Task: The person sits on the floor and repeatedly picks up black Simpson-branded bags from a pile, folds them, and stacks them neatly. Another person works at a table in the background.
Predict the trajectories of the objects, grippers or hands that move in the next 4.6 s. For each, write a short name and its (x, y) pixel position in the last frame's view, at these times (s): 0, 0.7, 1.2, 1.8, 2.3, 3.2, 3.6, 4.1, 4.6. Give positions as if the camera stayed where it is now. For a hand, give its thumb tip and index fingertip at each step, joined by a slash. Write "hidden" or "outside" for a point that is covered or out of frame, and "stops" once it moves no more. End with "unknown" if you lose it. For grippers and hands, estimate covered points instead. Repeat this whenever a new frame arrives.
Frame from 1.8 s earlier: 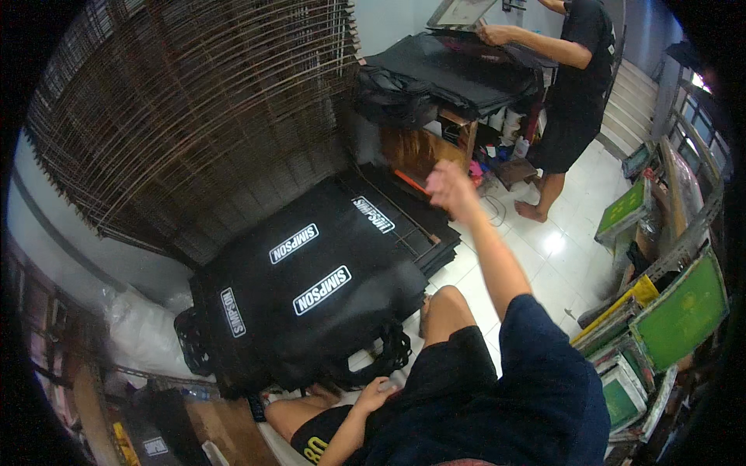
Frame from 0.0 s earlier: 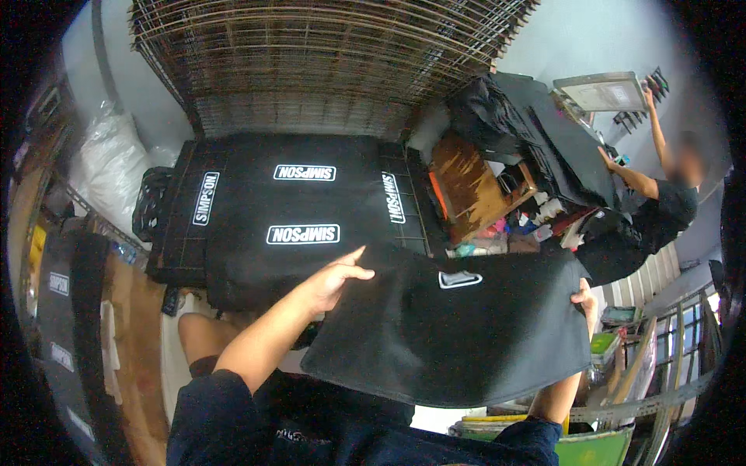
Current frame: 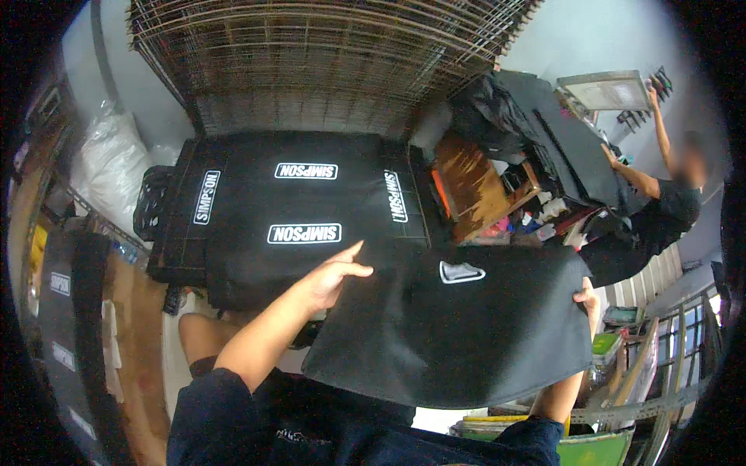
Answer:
black Simpson tote bag: (457, 317) (401, 213) (395, 211) (393, 210) (396, 212) (392, 203) stops
left hand: (372, 271)/(374, 241) (352, 225)/(343, 209) (349, 233)/(344, 219) (347, 252)/(345, 249) (349, 255)/(347, 252) (361, 261)/(356, 247) (353, 313)/(353, 289) (321, 381)/(307, 377) (333, 373)/(320, 368)
right hand: (579, 296)/(568, 267) (471, 234)/(474, 227) (461, 232)/(468, 223) (460, 234)/(470, 225) (458, 236)/(465, 233) (465, 239)/(475, 240) (418, 290)/(424, 281) (325, 329)/(326, 317) (343, 322)/(347, 310)

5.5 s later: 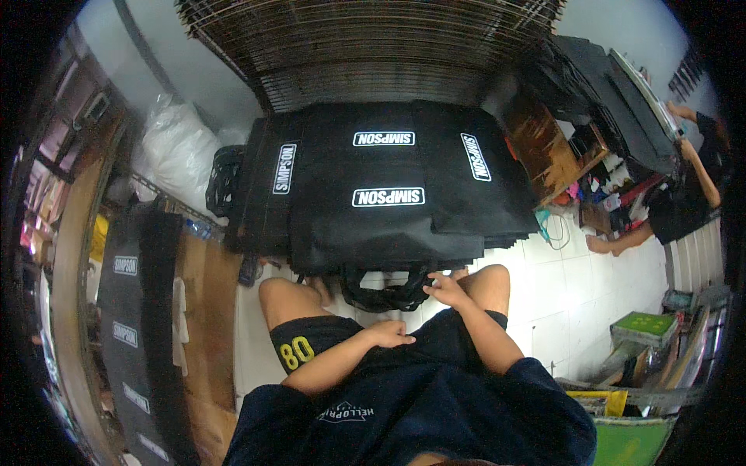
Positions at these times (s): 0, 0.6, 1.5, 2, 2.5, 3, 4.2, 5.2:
black Simpson tote bag: hidden hidden hidden hidden hidden hidden (631, 94) (670, 294)
left hand: (414, 341)/(400, 337) (410, 342)/(396, 338) (404, 340)/(389, 337) (404, 339)/(388, 337) (405, 339)/(388, 336) (401, 332)/(387, 329) (397, 325)/(382, 322) (595, 239)/(594, 203)
right hand: (423, 288)/(429, 275) (419, 289)/(425, 277) (414, 287)/(419, 275) (414, 287)/(419, 273) (414, 285)/(419, 271) (570, 204)/(557, 193) (678, 183)/(642, 155) unknown

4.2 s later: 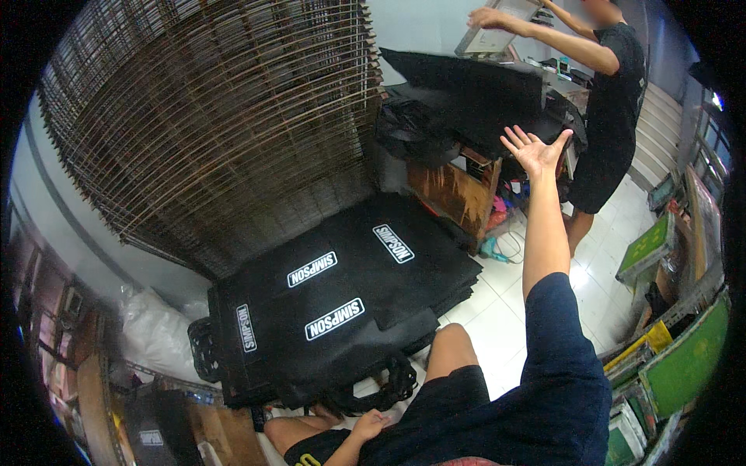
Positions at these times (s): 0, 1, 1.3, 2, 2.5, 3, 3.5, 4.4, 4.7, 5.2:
black Simpson tote bag: (478, 93) (622, 240) (676, 282) (510, 267) (411, 296) (219, 289) (148, 363) (220, 346) (249, 341) (254, 338)
left hand: (393, 417)/(382, 419) (488, 276)/(471, 244) (562, 291)/(515, 241) (473, 207)/(491, 224) (280, 124)/(297, 124) (95, 291)/(99, 264) (70, 385)/(74, 382) (178, 388)/(176, 378) (221, 383)/(218, 379) (226, 377)/(220, 377)

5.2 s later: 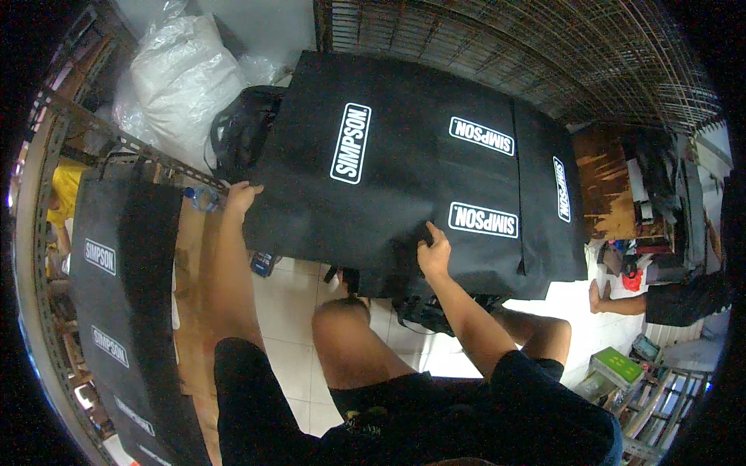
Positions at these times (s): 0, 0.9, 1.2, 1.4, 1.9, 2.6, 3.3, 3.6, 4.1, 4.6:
black Simpson tote bag: (347, 160) (344, 156) (370, 154) stops
wire drying rack shelf: hidden hidden (524, 47) (526, 36) (525, 28) (575, 75) (585, 54) (584, 44) (628, 129) (538, 202)
left hand: (262, 189)/(248, 182) (258, 181)/(243, 174) (257, 226)/(232, 214) (338, 343)/(317, 327) (348, 345)/(338, 337) (347, 338)/(341, 332) (537, 307)/(542, 286) (466, 347)/(461, 331) (467, 353)/(462, 339) (436, 373)/(429, 362)
right hand: (423, 243)/(430, 223) (415, 233)/(427, 214) (529, 138)/(545, 123) (633, 55)/(645, 49) (631, 67)/(635, 65) (623, 94)/(624, 92) (631, 43)/(619, 51) (631, 29)/(620, 41) (624, 97)/(618, 121) (496, 255)/(504, 255)

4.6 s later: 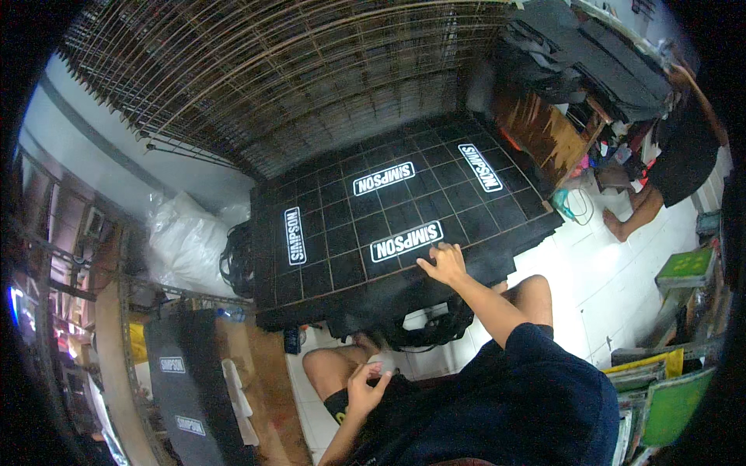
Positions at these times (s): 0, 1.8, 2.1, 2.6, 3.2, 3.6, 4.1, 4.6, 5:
wire drying rack shelf: (390, 210) (402, 269) stops
black Simpson tote bag with handles: hidden (601, 126) (678, 175) (573, 176) (408, 338) (372, 319) (370, 192) stops
left hand: (390, 372)/(381, 365) (500, 165)/(518, 192) (578, 149)/(575, 161) (623, 78)/(604, 54) (202, 367)/(202, 319) (212, 401)/(196, 347) (301, 264)/(293, 260) (299, 253)/(289, 249) (298, 249)/(287, 245)
right hand: (420, 262)/(434, 257) (622, 160)/(610, 159) (664, 187)/(673, 181) (611, 327)/(597, 304) (603, 251)/(574, 212) (610, 240)/(584, 175) (479, 194)/(481, 182) (472, 191)/(476, 179) (473, 188)/(476, 178)

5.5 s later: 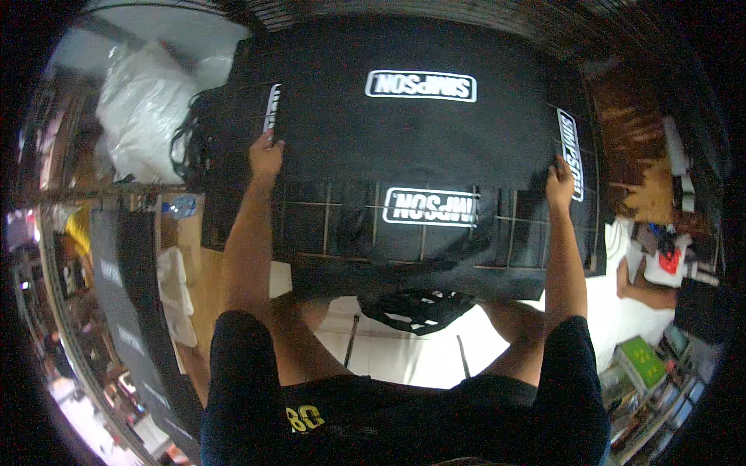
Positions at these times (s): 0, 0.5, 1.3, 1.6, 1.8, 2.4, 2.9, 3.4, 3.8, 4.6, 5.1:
black Simpson tote bag with handles: (420, 99) (426, 102) (427, 101) (416, 100) (422, 100) (428, 102) (438, 101) stops
left hand: (278, 144)/(268, 133) (289, 145)/(278, 133) (295, 140)/(286, 130) (286, 149)/(275, 137) (293, 142)/(283, 130) (274, 143)/(260, 133) (286, 218)/(267, 192) (424, 376)/(424, 351) (424, 350)/(417, 331) (431, 362)/(426, 339) (442, 371)/(439, 347)
right hand: (548, 166)/(554, 154) (552, 183)/(563, 166) (556, 181)/(563, 167) (550, 171)/(556, 157) (554, 175)/(561, 161) (552, 170)/(561, 165) (538, 284)/(553, 261) (477, 328)/(490, 307) (476, 328)/(491, 305) (500, 320)/(512, 297) (507, 296)/(518, 274)

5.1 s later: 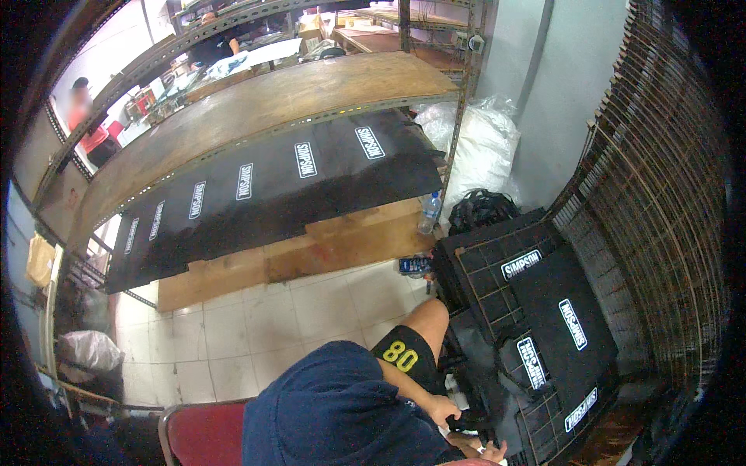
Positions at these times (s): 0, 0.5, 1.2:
left hand: (442, 431)/(454, 418) (440, 430)/(451, 419) (434, 412)/(440, 401)

